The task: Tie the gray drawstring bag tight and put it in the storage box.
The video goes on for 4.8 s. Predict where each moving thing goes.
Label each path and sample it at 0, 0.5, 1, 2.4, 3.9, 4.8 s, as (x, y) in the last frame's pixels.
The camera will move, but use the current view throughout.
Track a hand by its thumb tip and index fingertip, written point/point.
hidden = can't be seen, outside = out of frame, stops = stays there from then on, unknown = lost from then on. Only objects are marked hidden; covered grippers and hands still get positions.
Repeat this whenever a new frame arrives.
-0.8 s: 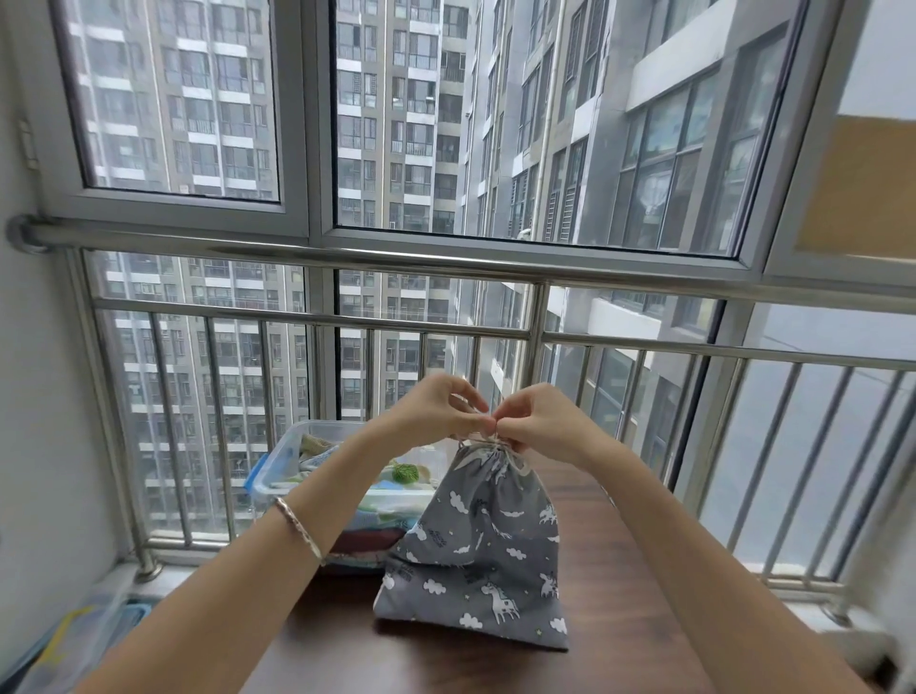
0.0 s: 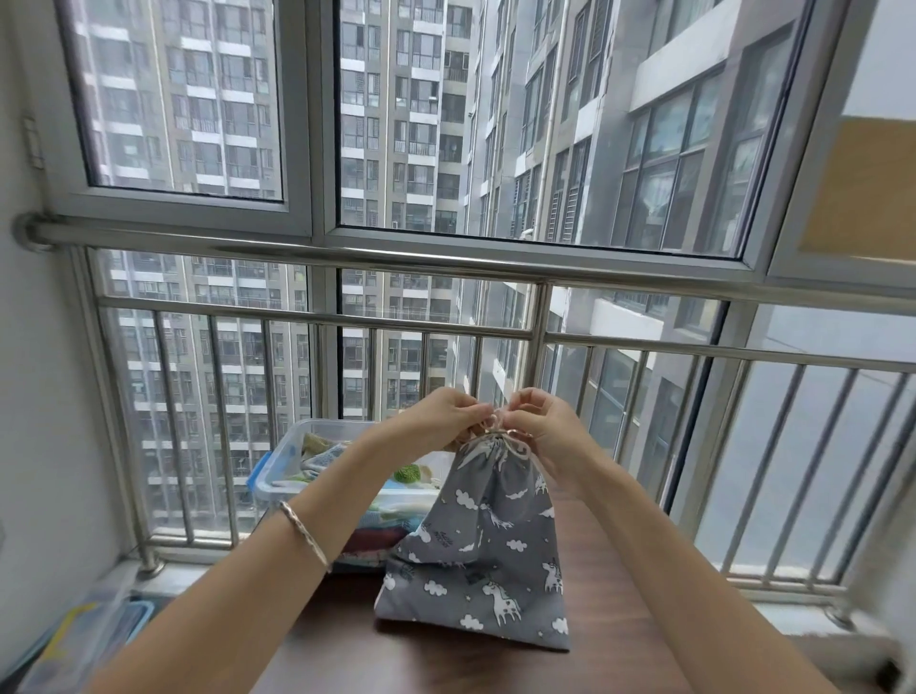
gray patterned drawstring bag: (484, 548) (480, 546) (480, 553) (400, 432) (376, 476) (383, 477)
left hand: (493, 408)/(489, 433) (497, 411)/(490, 436) (492, 440)/(490, 442) (332, 432)/(332, 394) (316, 475)/(356, 458) (302, 494)/(369, 464)
right hand: (494, 425)/(504, 414) (526, 406)/(520, 421) (487, 476)/(472, 426) (500, 401)/(507, 385) (424, 487)/(419, 470) (448, 492)/(449, 491)

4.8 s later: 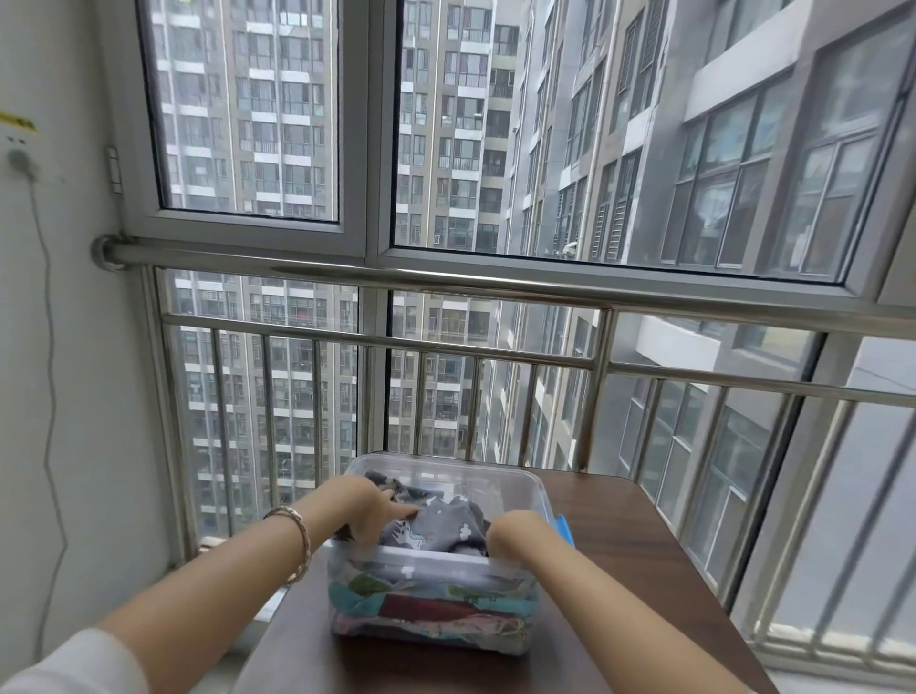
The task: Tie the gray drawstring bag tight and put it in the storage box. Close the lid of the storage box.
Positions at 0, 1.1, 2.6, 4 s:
gray patterned drawstring bag: (437, 525) (459, 548) (459, 548) hidden
clear box lid with blue handle: hidden (435, 471) (479, 506) (477, 526)
left hand: (351, 540)/(421, 506) (370, 482)/(361, 469) (386, 474)/(382, 476) (367, 535)/(343, 492)
right hand: (508, 548)/(507, 543) (497, 477)/(512, 472) (576, 514)/(579, 489) (592, 561)/(605, 527)

